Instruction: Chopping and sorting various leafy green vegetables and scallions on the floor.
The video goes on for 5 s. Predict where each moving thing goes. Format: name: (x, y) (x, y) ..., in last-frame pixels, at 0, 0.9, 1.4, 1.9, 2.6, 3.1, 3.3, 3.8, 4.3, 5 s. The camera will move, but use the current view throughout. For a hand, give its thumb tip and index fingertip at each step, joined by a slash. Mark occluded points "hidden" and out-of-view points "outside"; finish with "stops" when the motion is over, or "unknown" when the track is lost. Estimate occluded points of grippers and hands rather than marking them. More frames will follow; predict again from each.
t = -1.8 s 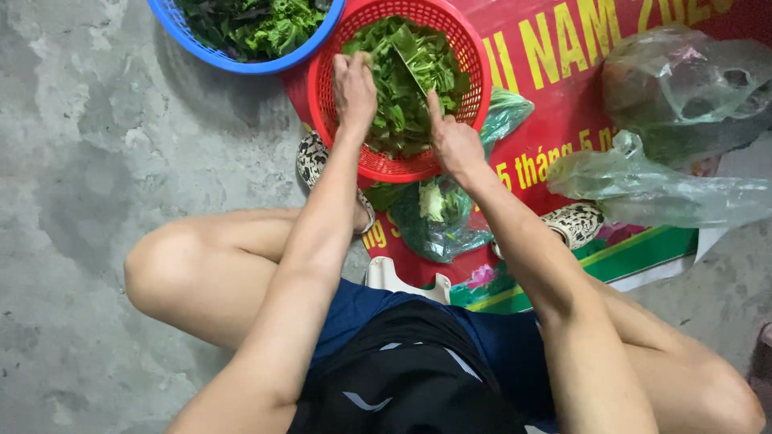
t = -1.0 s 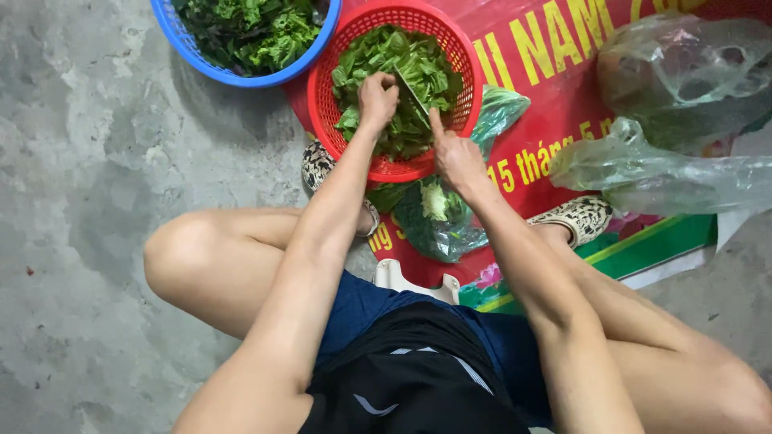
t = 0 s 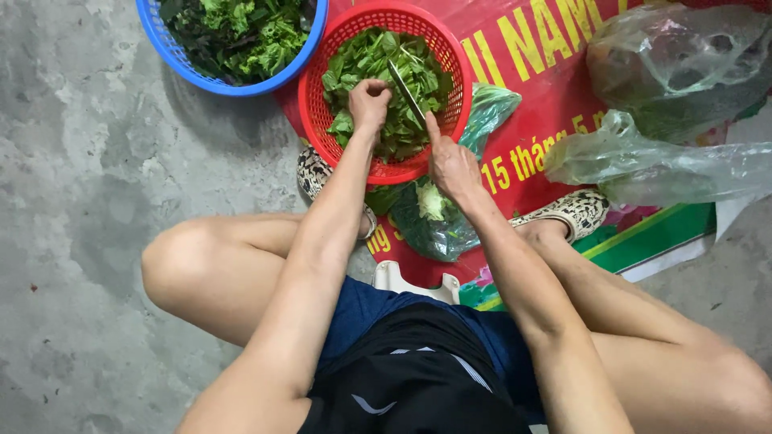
kitchen knife with wooden handle: (421, 117) (588, 135) (669, 184) stops
green translucent plastic bag: (449, 203) (449, 203) (484, 190) (492, 193) (518, 225) (548, 225) (522, 196) (554, 185) (551, 184) (535, 167)
bunch of scallions: (482, 117) (482, 117) (482, 117) (482, 117) (477, 199) (493, 192) (474, 183) (479, 147) (499, 155) (499, 159)
left hand: (388, 90)/(383, 85) (468, 89)/(469, 84) (453, 186)/(455, 169) (452, 181)/(443, 140) (495, 177)/(497, 153) (496, 136)/(496, 129) (504, 138)/(501, 131) (601, 242)/(608, 206) (502, 153)/(502, 134) (481, 126)/(485, 113)
right hand: (437, 152)/(433, 111) (525, 141)/(553, 113) (468, 169)/(493, 157) (553, 139)/(542, 142) (581, 162)/(577, 159) (617, 182)/(616, 177) (515, 173)/(509, 171) (513, 154)/(510, 140) (512, 149)/(522, 135) (522, 167)/(525, 142)

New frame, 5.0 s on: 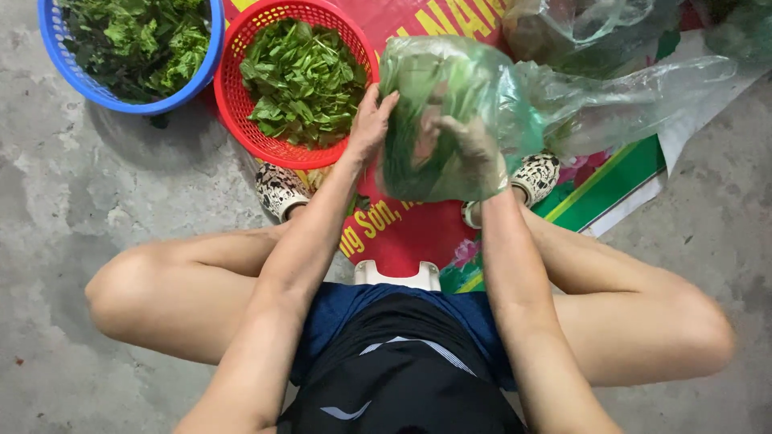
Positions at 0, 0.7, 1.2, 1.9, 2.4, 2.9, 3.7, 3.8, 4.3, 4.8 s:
kitchen knife with wooden handle: (504, 69) (504, 69) (504, 69) (504, 69) (504, 69) (504, 69) (504, 69) (504, 69) (504, 69) (525, 93)
green translucent plastic bag: (452, 118) (434, 117) (407, 90) (370, 77) (373, 41) (612, 75) (639, 93) stops
bunch of scallions: (422, 121) (426, 110) (468, 138) (537, 147) (652, 170) outside (388, 147) (393, 163) (395, 186) (393, 198)
left hand: (396, 94)/(399, 82) (402, 92)/(403, 83) (329, 57)/(330, 56) (272, 53)/(273, 51) outside outside (410, 144)/(404, 121) (412, 158)/(410, 135) (418, 166)/(396, 141) (397, 151)/(393, 140)
right hand: (436, 118)/(437, 97) (421, 117)/(444, 79) (498, 103)/(497, 98) (580, 121)/(569, 124) unknown

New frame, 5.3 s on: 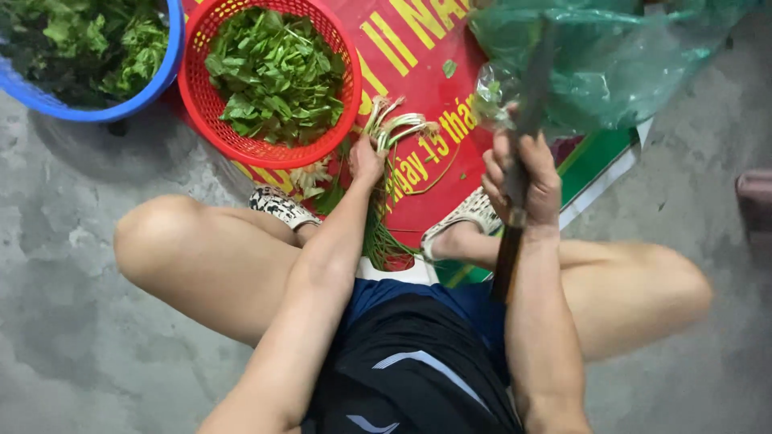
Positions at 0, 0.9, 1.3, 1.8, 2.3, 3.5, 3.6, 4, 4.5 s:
kitchen knife with wooden handle: (521, 163) (552, 164) (626, 184) (602, 174) (658, 131) (579, 202) (568, 199) (549, 163) (554, 99)
bunch of scallions: (381, 187) (369, 201) (384, 193) (376, 198) (369, 201) (391, 200) (391, 199) (384, 201) (375, 190)
left hand: (386, 151)/(373, 145) (402, 142)/(413, 144) (424, 154)/(428, 159) (417, 178)/(409, 174) (372, 139)/(361, 128) (428, 156)/(423, 156) (437, 161)/(437, 157) (406, 155)/(405, 145) (367, 129)/(360, 124)
right hand: (529, 137)/(511, 110) (433, 152)/(426, 114) (450, 168)/(444, 142) (501, 123)/(495, 120) (518, 115)/(500, 125) (452, 153)/(442, 143) (453, 151)/(444, 138) (509, 121)/(498, 134) (500, 116)/(486, 127)

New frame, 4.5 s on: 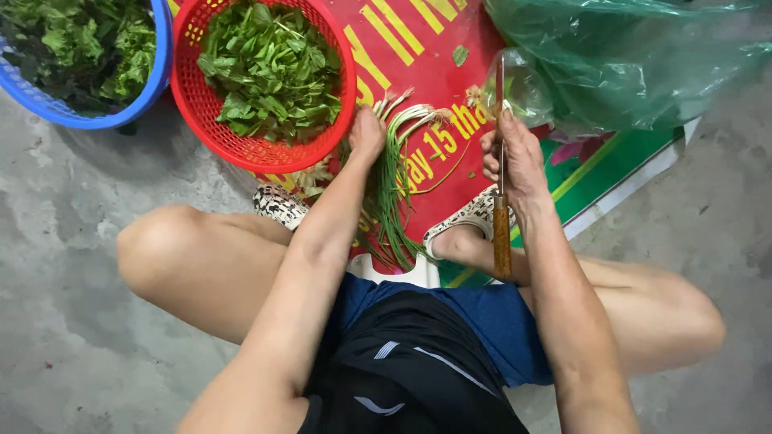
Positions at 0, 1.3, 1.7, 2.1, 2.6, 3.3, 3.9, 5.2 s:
kitchen knife with wooden handle: (501, 166) (468, 205) (455, 209) (511, 174) (502, 164) (495, 210) (493, 223) (504, 199)
bunch of scallions: (387, 183) (390, 193) (390, 203) (394, 203) (397, 181) (398, 197) (390, 206) (365, 102)
left hand: (378, 119)/(370, 114) (405, 141)/(414, 127) (415, 149)/(410, 150) (422, 135)/(430, 139) (421, 131)/(397, 105) (441, 152)/(442, 135) (433, 168)/(439, 158) (376, 11)/(390, 19)
right hand: (509, 113)/(496, 124) (440, 148)/(434, 126) (431, 160)/(428, 142) (524, 113)/(518, 123) (506, 113)/(494, 113) (463, 161)/(456, 131) (457, 173)/(459, 160) (351, 113)/(347, 58)

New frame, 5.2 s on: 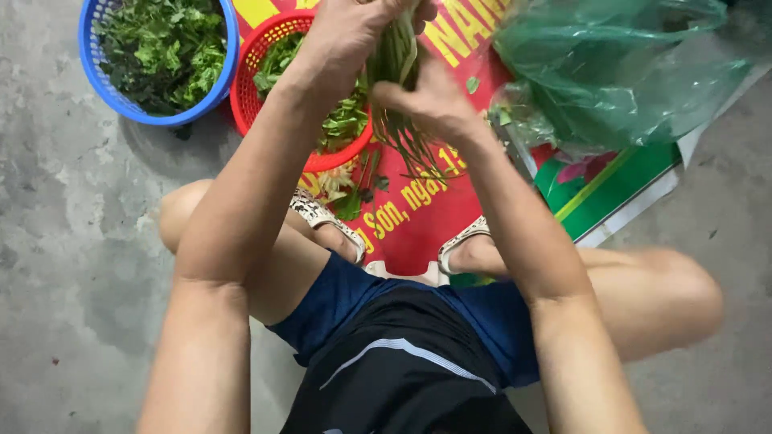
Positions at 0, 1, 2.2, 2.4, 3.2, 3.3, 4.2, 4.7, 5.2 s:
bunch of scallions: (396, 70) (402, 79) (342, 35) (346, 35) (375, 44) (375, 43) (361, 43) (374, 36) (385, 50)
left hand: outside/(421, 1) (418, 58)/(434, 67) outside outside outside outside outside (373, 1)/outside (373, 2)/(397, 3)
right hand: (383, 79)/(384, 36) (442, 34)/(442, 31) unknown

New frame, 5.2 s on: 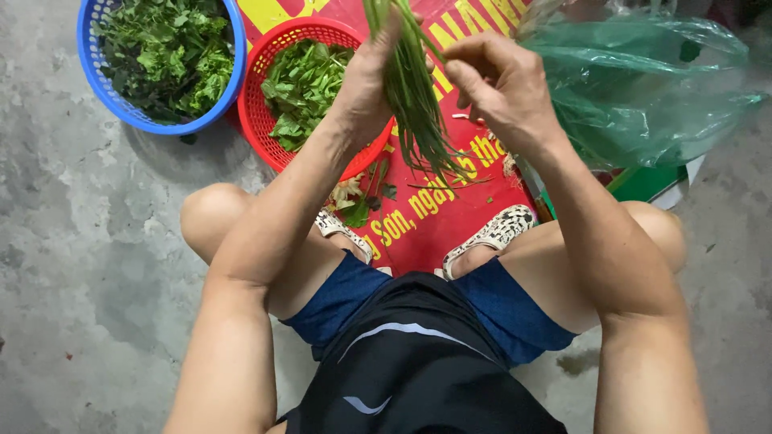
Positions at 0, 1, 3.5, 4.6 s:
bunch of scallions: (408, 72) (409, 71) (347, 47) (379, 53)
left hand: (399, 27)/(419, 26) (404, 34)/(428, 17) outside outside
right hand: (450, 67)/(446, 57) (441, 68)/(451, 65) (474, 33)/outside (432, 100)/(442, 73)

